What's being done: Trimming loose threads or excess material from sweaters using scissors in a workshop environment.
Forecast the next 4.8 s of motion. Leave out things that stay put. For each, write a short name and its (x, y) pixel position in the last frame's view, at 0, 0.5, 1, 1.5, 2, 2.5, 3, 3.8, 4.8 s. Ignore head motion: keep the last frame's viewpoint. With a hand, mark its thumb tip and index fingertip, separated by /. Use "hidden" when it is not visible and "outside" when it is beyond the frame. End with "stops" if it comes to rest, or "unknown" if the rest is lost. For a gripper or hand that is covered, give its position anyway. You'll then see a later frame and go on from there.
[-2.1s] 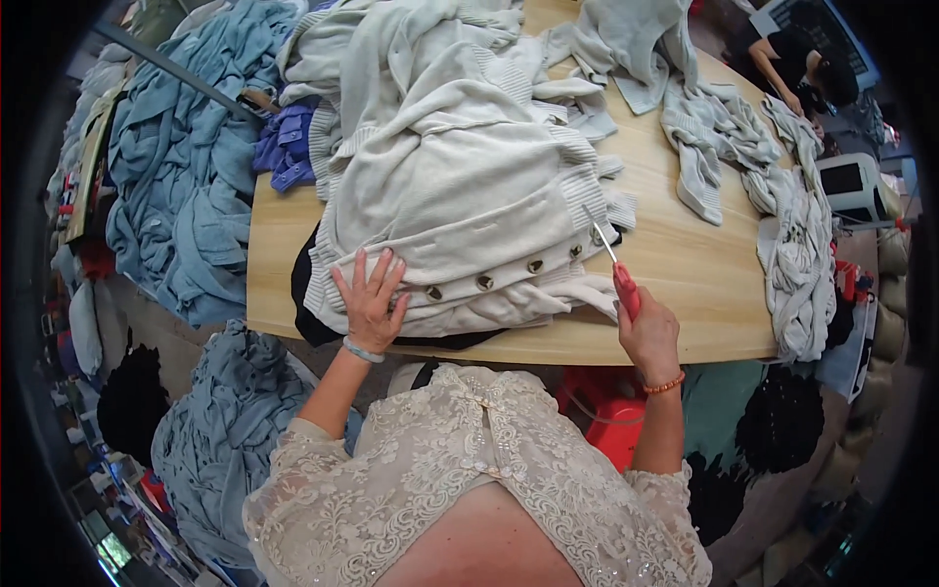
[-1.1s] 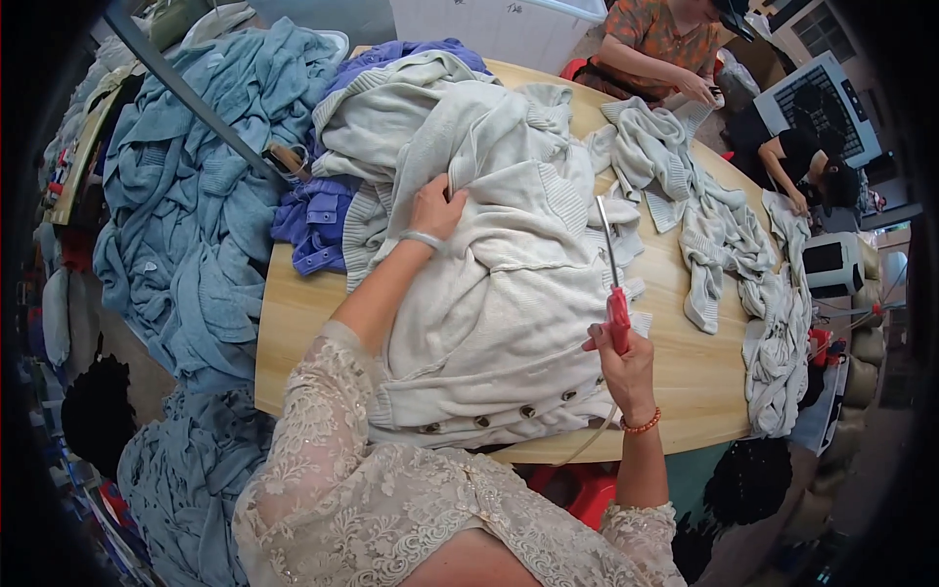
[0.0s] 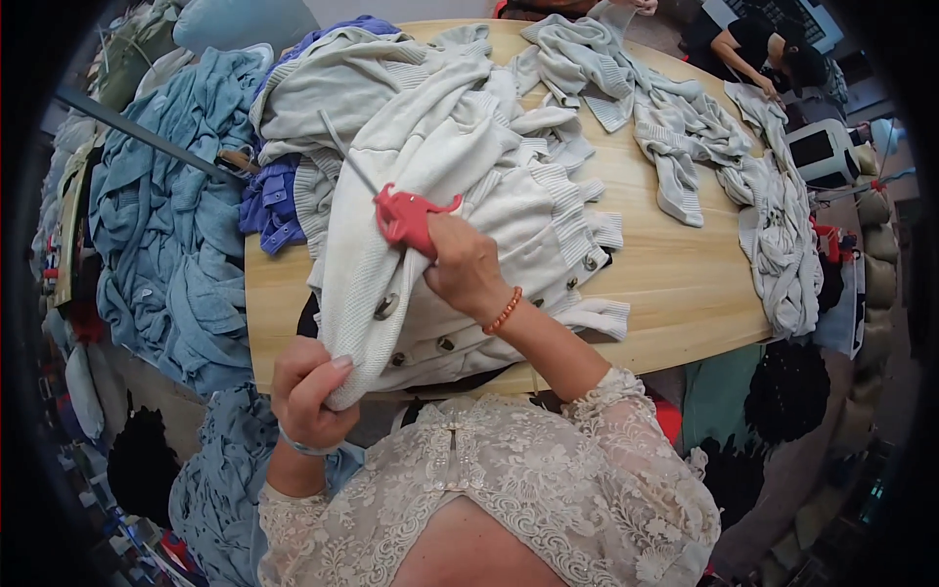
red-handled tool with long metal tip: (396, 210) (643, 168) (616, 238) (542, 337) (501, 365) (521, 374) (534, 376) (544, 380) (586, 368)
light grey buttoned cardigan: (425, 205) (466, 205) (455, 224) (446, 234) (449, 236) (453, 231) (460, 230) (462, 228) (438, 220)
left hand: (346, 364)/(338, 359) (352, 331)/(361, 316) (345, 339)/(355, 318) (372, 352)/(368, 342) (385, 350)/(382, 341) (424, 338)/(424, 326) (427, 334)/(429, 325) (472, 329)/(476, 318) (537, 294)/(541, 288)
right hand: (435, 250)/(429, 228) (651, 210)/(657, 186) (610, 268)/(617, 263) (553, 352)/(547, 332) (525, 378)/(511, 358) (539, 392)/(540, 376) (553, 390)/(550, 378) (564, 398)/(564, 386) (595, 388)/(600, 381)

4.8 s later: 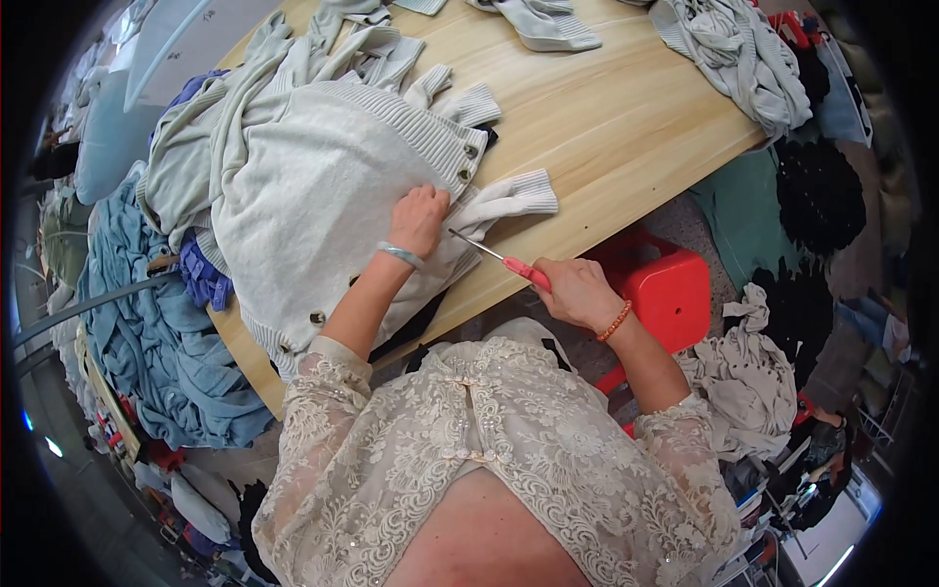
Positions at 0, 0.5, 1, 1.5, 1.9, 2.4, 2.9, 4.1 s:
red-handled tool with long metal tip: (518, 266) (540, 239) (547, 223) (503, 160) (400, 154) (370, 142) (318, 129) hidden
light grey buttoned cardigan: (330, 198) (332, 195) (337, 199) (345, 212) stops
light grey buttoned cardigan: (183, 154) (183, 154) (183, 154) (183, 154) (193, 165) (157, 168) (274, 140) outside
left hand: (438, 213)/(438, 205) (463, 172)/(464, 170) (476, 177)/(479, 171) (232, 209)/(228, 218) (188, 201)/(191, 209) (162, 175)/(165, 175) (312, 285)/(301, 254) unknown
right hand: (540, 284)/(543, 274) (556, 260)/(563, 259) (556, 240)/(552, 228) (491, 180)/(508, 183) (390, 175)/(409, 181) (354, 169)/(370, 179) (310, 176)/(332, 180) unknown

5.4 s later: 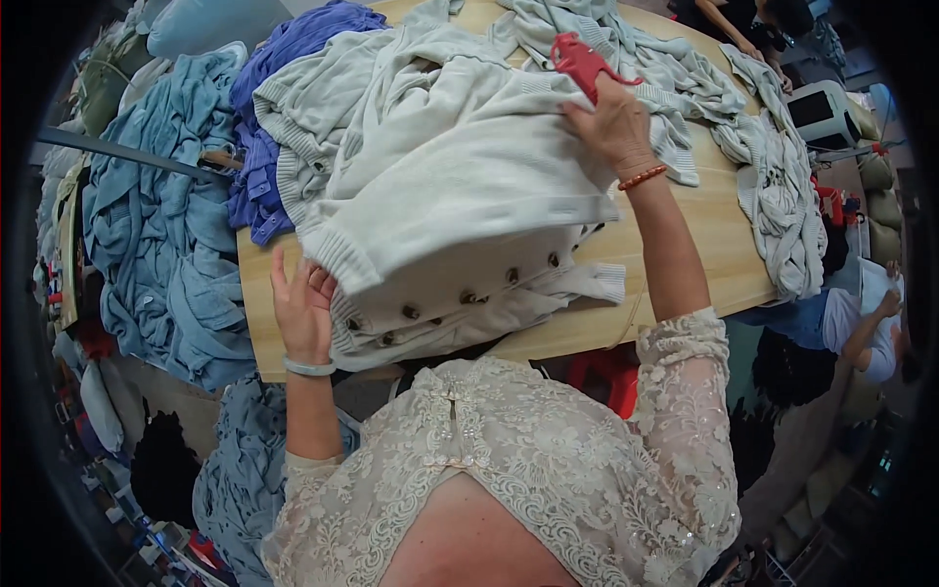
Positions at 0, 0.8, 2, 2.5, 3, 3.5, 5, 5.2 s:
red-handled tool with long metal tip: (574, 56) (604, 166) (630, 286) (516, 303) (424, 319) (583, 213) (589, 218) (543, 214)
light grey buttoned cardigan: (462, 176) (447, 165) (448, 196) (444, 205) (423, 206) (444, 173) (440, 196) (419, 185)
left hand: (304, 267)/(291, 242) (339, 274)/(347, 256) (530, 259)/(546, 227) (411, 294)/(386, 250) (300, 304)/(295, 291) (372, 117)/(361, 108) (262, 173)/(247, 166) (231, 202)/(216, 199)
right hand: (564, 106)/(590, 92) (603, 203)/(603, 183) (631, 308)/(638, 298) (540, 325)/(545, 308) (458, 330)/(450, 308) (561, 229)/(574, 239) (566, 257)/(584, 238) (526, 255)/(545, 223)

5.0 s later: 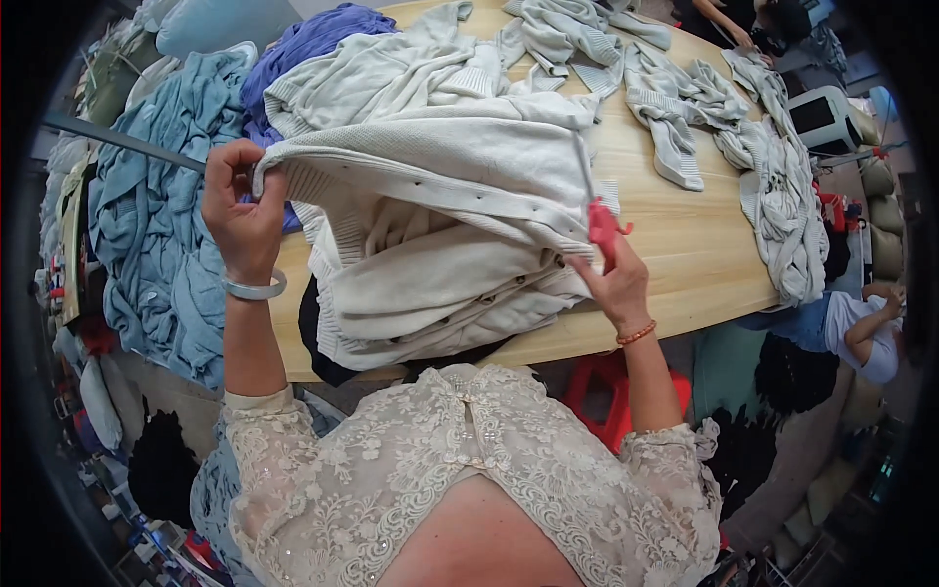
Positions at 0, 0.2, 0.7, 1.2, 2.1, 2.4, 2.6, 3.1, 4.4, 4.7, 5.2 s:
red-handled tool with long metal tip: (602, 220) (555, 215) (553, 199) (653, 191) (484, 314) (541, 298) (544, 318) (557, 309) (625, 301) (645, 304) (641, 244)
light grey buttoned cardigan: (455, 191) (434, 179) (421, 180) (456, 196) (446, 197) (456, 187) (464, 185) (483, 177) (460, 165) (452, 175) (442, 201)
left hand: (276, 161)/(262, 152) (243, 190)/(228, 186) (221, 198)/(209, 192) (374, 299)/(376, 287) (369, 303)/(369, 295) (434, 269)/(428, 252) (438, 274)/(435, 263) (473, 252)/(478, 241) (571, 205)/(567, 202) (583, 222)/(585, 215) (333, 150)/(314, 159)
right hand: (578, 258)/(596, 239) (538, 255)/(557, 224) (557, 229)/(568, 205) (650, 219)/(672, 207) (510, 331)/(508, 310) (555, 319)/(555, 301) (561, 336)/(566, 320) (575, 329)/(583, 315) (627, 323)/(636, 316) (639, 319)/(645, 310) (631, 251)/(635, 248)

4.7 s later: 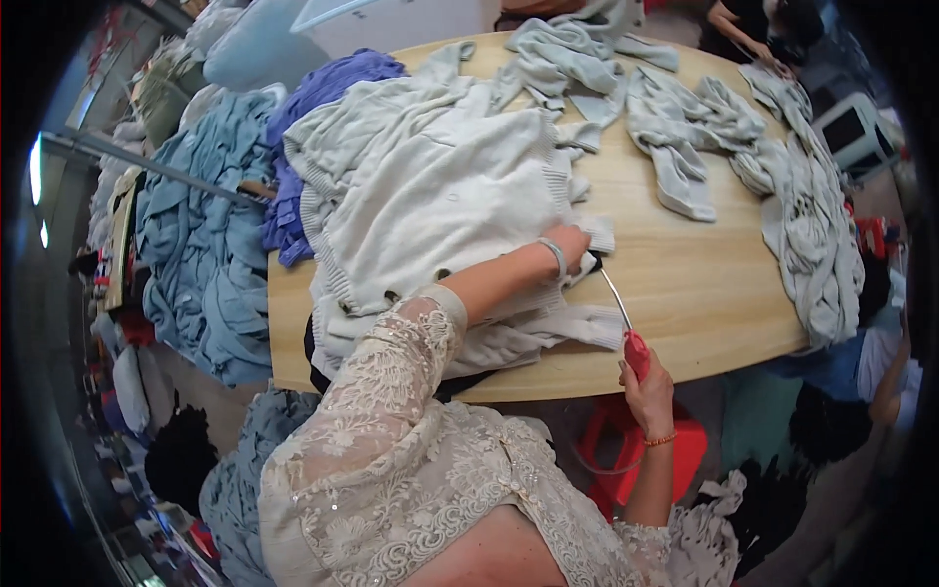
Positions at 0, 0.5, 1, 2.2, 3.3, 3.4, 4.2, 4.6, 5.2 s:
red-handled tool with long metal tip: (634, 346) (620, 280) (440, 154) outside (434, 22) (396, 46) (533, 284) (750, 270) (648, 252)
light grey buttoned cardigan: (448, 213) (423, 238) (423, 238) (423, 238) (423, 238) hidden hidden hidden hidden
light grey buttoned cardigan: (367, 125) (376, 125) (345, 129) (463, 59) (434, 203) (436, 229) (450, 238) (393, 309) (444, 244)
left hand: (575, 260)/(579, 252) (346, 188)/(333, 195) (353, 150)/(351, 152) (300, 13)/outside (300, 285)/(315, 242) (330, 288)/(335, 255) (333, 251)/(335, 222) (224, 389)/(233, 373) (501, 300)/(512, 262)
right hand: (625, 363)/(635, 353) (608, 289)/(614, 286) (420, 215)/(440, 187) outside/(693, 1) (423, 22)/(429, 25) (402, 79)/(413, 78) (535, 326)/(551, 296) (699, 316)/(692, 296) (648, 276)/(663, 252)

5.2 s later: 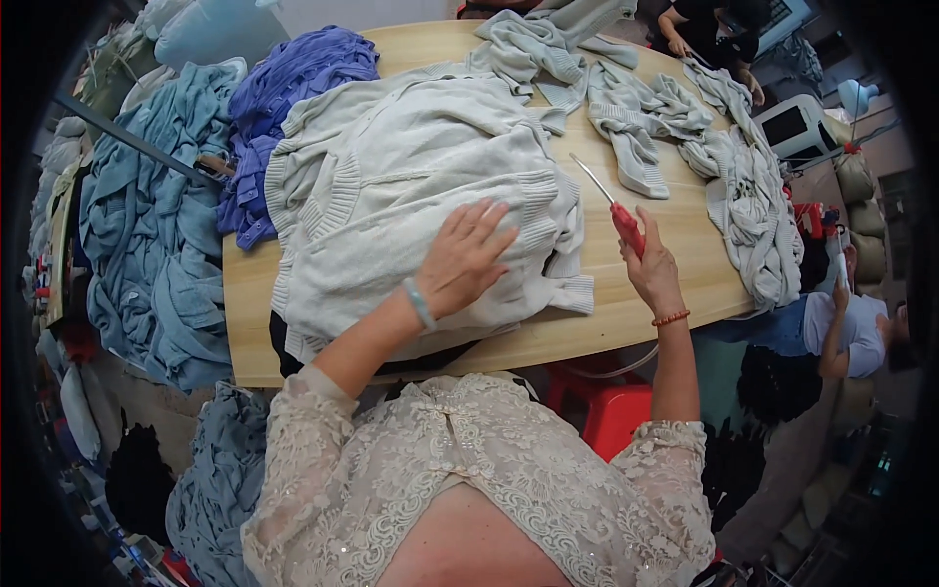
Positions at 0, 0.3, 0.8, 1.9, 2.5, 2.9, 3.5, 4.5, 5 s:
red-handled tool with long metal tip: (622, 220) (612, 258) (459, 254) (468, 270) (386, 278) (529, 226) (571, 136) (602, 214) (610, 248)
light grey buttoned cardigan: (433, 213) (420, 215) (415, 203) (400, 213) (396, 201) (415, 194) (443, 202) (475, 165) (439, 202)
left hand: (494, 265)/(508, 226) (514, 258)/(521, 214) (395, 272)/(353, 235) (356, 266)/(331, 230) (278, 272)/(275, 261) (367, 136)/(360, 137) (366, 313)/(379, 308) (224, 162)/(231, 144) (321, 278)/(325, 259)
right hand: (623, 241)/(635, 221) (613, 280)/(622, 271) (487, 274)/(492, 254) (491, 293)/(499, 273) (417, 291)/(415, 274) (519, 249)/(519, 245) (540, 174)/(562, 170) (579, 247)/(603, 222) (613, 267)/(624, 256)

